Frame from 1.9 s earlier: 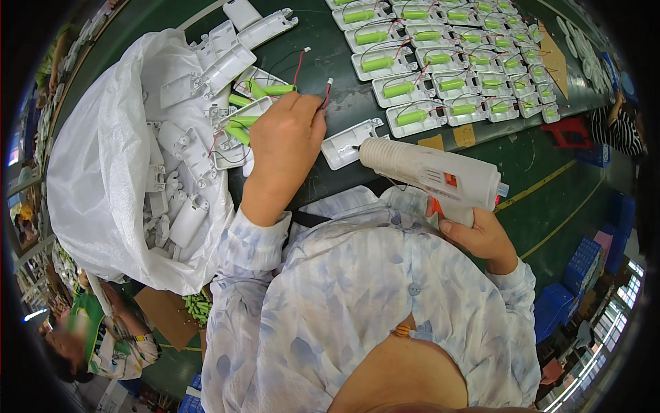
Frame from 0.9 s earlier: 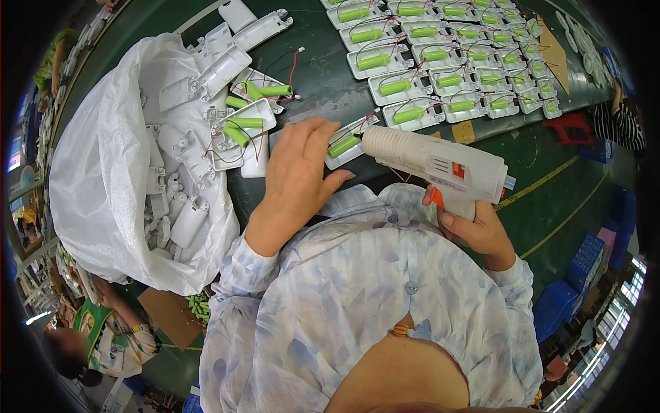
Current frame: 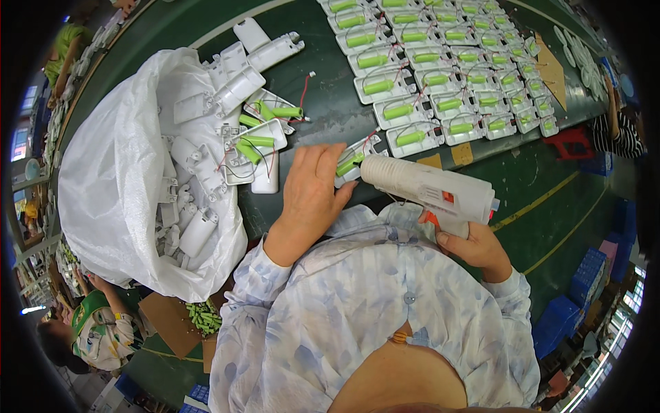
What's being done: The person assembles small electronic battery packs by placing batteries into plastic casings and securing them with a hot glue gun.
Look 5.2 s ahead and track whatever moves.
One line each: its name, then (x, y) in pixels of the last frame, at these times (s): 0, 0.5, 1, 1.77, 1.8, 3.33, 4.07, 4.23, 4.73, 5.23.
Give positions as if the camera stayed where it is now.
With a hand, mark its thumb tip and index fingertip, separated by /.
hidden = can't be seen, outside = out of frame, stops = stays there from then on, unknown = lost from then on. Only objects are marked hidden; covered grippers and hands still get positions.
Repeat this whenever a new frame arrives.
white hot glue gun with orange trigger: (435, 192) (452, 125) (446, 111) (435, 101) stops
white plastic casing: (356, 161) (280, 28) (292, 4) stops
green battery with wires: (350, 164) (270, 32) (285, 9) stops
white plastic casing: (251, 34) (251, 34) (251, 34) (262, 27) (260, 29) (312, 41) (312, 69) stops
white plastic casing: (232, 60) (232, 60) (232, 60) (232, 60) (232, 60) (232, 60) (234, 69) (236, 68) (225, 51) (289, 45)
left hand: (347, 183)/(344, 146) (269, 53)/(260, 18) (278, 20)/outside (274, 38)/(257, 33) (271, 39)/(252, 33) (300, 70)/(304, 57) (222, 67)/(233, 59) (229, 61)/(237, 51) (206, 35)/(209, 33) (259, 49)/(257, 47)
right hand: (442, 238)/(429, 215) (465, 189)/(425, 151) (454, 173)/(417, 136) (445, 163)/(411, 126) (445, 163)/(411, 126) (450, 162)/(414, 128) (445, 163)/(410, 128) stops

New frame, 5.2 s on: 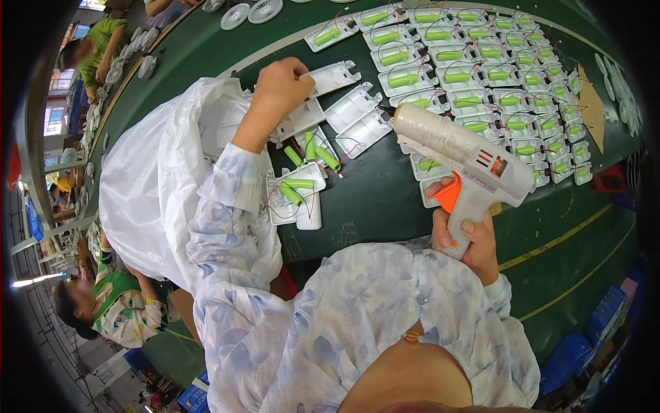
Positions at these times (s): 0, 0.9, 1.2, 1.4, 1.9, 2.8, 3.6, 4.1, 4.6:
white hot glue gun with orange trigger: (469, 157) (467, 156) (467, 156) (467, 157) (466, 158) (463, 149) (410, 58) (390, 53) (379, 56)
white plastic casing: (331, 78) (337, 95) stops
white plastic casing: (300, 120) (310, 123) (313, 123) (312, 126) (313, 124) (327, 72) (314, 80) stops
green battery with wires: (293, 156) (293, 156) (293, 156) (293, 156) (293, 156) (293, 156) (293, 156) (283, 89) hidden
left hand: (302, 78)/(300, 73) (310, 91)/(307, 88) (305, 96)/(302, 94) (305, 98)/(304, 93) (306, 122)/(315, 117) (319, 89)/(321, 76) (288, 124)/(293, 121) (275, 80)/(274, 77) (287, 72)/(278, 54)

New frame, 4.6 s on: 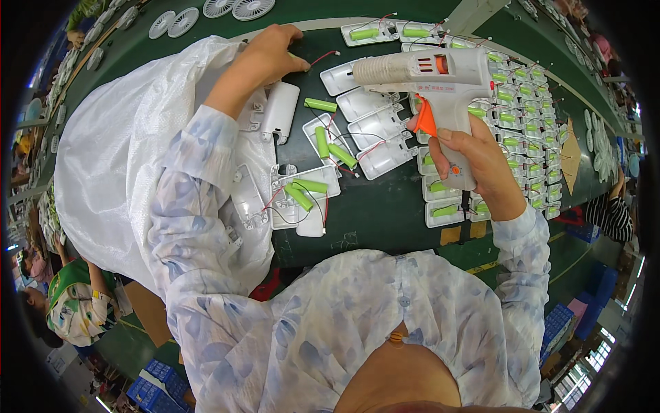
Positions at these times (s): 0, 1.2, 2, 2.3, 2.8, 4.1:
white hot glue gun with orange trigger: (431, 77) (432, 87) (440, 82) (437, 81) (445, 93) (456, 121)
white plastic casing: (343, 78) (343, 78) (343, 78) (343, 78) (343, 78) (360, 72)
green battery with wires: (321, 104) (321, 104) (321, 104) (325, 105) hidden (365, 102)
left hand: (303, 58)/(297, 36) (357, 61)/(354, 56) (300, 98)/(314, 88) (311, 102)/(322, 93) (317, 102)/(328, 94) (358, 86)/(364, 70)
right hand: (443, 131)/(420, 121) (439, 133)/(416, 128) (443, 127)/(422, 123) (440, 126)/(424, 130) (454, 136)/(433, 129) (456, 170)/(438, 157)

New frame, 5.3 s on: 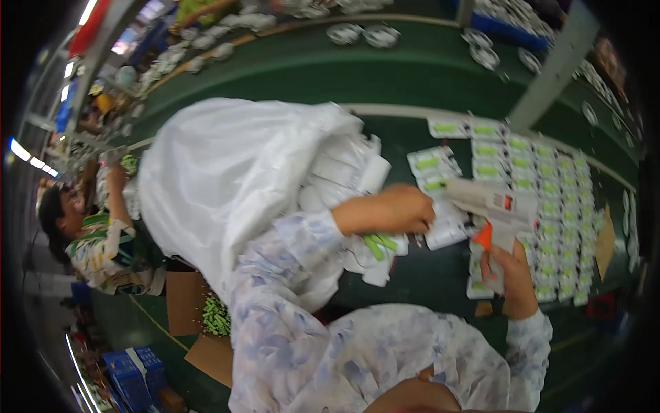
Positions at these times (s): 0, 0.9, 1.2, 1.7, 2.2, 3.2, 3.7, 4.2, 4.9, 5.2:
white hot glue gun with orange trigger: (497, 206) (496, 239) (497, 242) (500, 232) (502, 239) (495, 265) (498, 269) (499, 266) stops
green battery with wires: hidden hidden hidden (400, 211) (399, 208) (434, 227) (444, 228) (453, 228) stops
left hand: (421, 230)/(424, 224) (445, 198)/(445, 194) (444, 198)/(445, 195) (388, 203)/(402, 200) (387, 208)/(400, 202) (440, 215)/(439, 213) (447, 224)/(450, 223) (430, 230)/(432, 221) (418, 242)/(422, 223) (414, 234)/(416, 213)
right hand: (496, 248)/(482, 236) (489, 280)/(480, 273) (491, 280)/(483, 265) (491, 269)/(482, 262) (493, 277)/(483, 270) (487, 302)/(483, 283) (490, 306)/(485, 284) (488, 301)/(485, 280) (483, 306)/(480, 287) (485, 302)/(478, 281)

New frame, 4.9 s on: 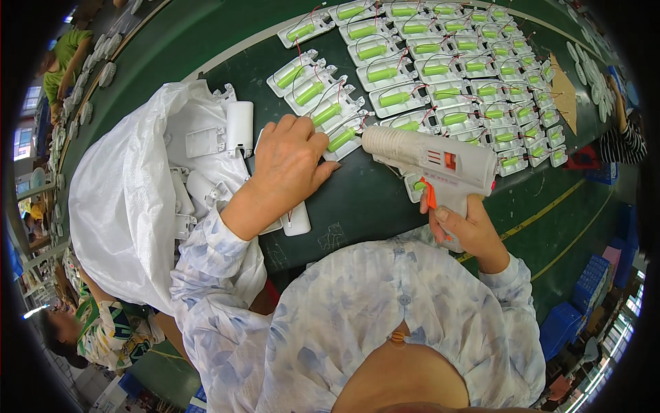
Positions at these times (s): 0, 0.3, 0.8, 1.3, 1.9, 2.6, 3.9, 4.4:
white hot glue gun with orange trigger: (435, 163) (430, 160) (429, 159) (446, 164) (454, 163) (455, 161) (456, 161) (448, 156)
white plastic casing: (345, 138) (345, 138) (345, 138) (346, 137) (341, 114) stops
white plastic casing: (332, 113) (332, 113) (332, 113) (333, 108) (329, 88) (322, 90) (330, 87) (330, 87)
white plastic casing: (312, 91) (312, 91) (312, 91) (312, 91) (312, 91) (317, 67) (325, 63) (325, 63)
white plastic casing: (293, 74) (293, 74) (293, 68) (313, 49) (313, 49) (310, 46) (316, 43) (316, 43)
green battery with wires: (290, 76) (290, 76) (289, 70) (308, 52) (308, 52) (304, 48) (312, 45) (312, 45)
green battery with wires: (309, 93) (309, 93) (309, 93) (309, 93) (309, 93) (313, 68) (321, 65) (321, 65)
green battery with wires: (327, 115) (327, 115) (327, 115) (329, 110) (322, 89) (313, 93) (325, 90) (325, 90)
green battery with wires: (341, 139) (341, 139) (341, 139) (341, 137) (334, 115) (340, 115) stops
white plastic casing: (282, 145) (282, 145) (282, 145) (282, 145) (282, 145) (282, 145) (288, 141) (296, 151)
left hand: (328, 167)/(322, 146) (320, 160)/(309, 138) (294, 106)/(264, 77) (322, 156)/(312, 137) (322, 135)/(302, 131) (257, 23)/(250, 27) (268, 131)/(266, 127) (272, 170)/(269, 168)
right hand: (437, 211)/(427, 188) (436, 207)/(419, 183) (437, 207)/(415, 185) (451, 213)/(428, 188) (459, 215)/(433, 186) (463, 215)/(438, 183) (466, 225)/(431, 179) (464, 218)/(426, 178)

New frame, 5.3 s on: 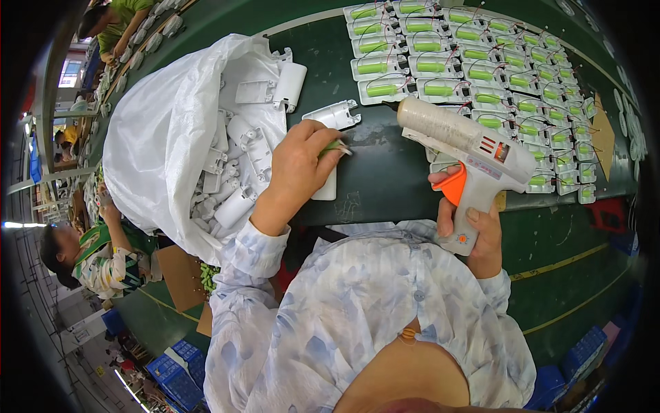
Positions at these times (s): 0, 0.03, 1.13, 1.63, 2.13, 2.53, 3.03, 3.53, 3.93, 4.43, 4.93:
white hot glue gun with orange trigger: (471, 149) (472, 148) (472, 144) (471, 142) (470, 144) (477, 145) (475, 141) (486, 143) (480, 142) (477, 136) (487, 145)
green battery with wires: (332, 146) (332, 146) (328, 144) (279, 112) (294, 118) stops
white plastic casing: (332, 117) (332, 117) (332, 117) (332, 117) (332, 117) (332, 117) (348, 119) (391, 129) (387, 113) (381, 116) (381, 116)
white plastic casing: (330, 148) (329, 148) (327, 145) (327, 145) (333, 150) (372, 167) (375, 157) (400, 160) (395, 142) stops
white plastic casing: (325, 184) (325, 184) (325, 184) (325, 184) hidden hidden hidden hidden hidden (334, 174) (379, 202)
left hand: (338, 155)/(339, 136) (338, 152)/(338, 135) (318, 130)/(318, 118) (277, 90)/(277, 79) (337, 168)/(334, 162) (352, 168)/(357, 164) (358, 159)/(352, 136) (383, 153)/(389, 144) (380, 133)/(386, 125) (337, 200)/(325, 172) (363, 214)/(371, 201)
right hand: (473, 212)/(446, 167) (473, 213)/(447, 167) (476, 205)/(448, 163) (473, 205)/(446, 163) (470, 206)/(445, 165) (474, 206)/(451, 164) (470, 203)/(448, 160) (476, 204)/(460, 159) (473, 201)/(456, 158) (475, 199)/(451, 153) (482, 208)/(460, 162)

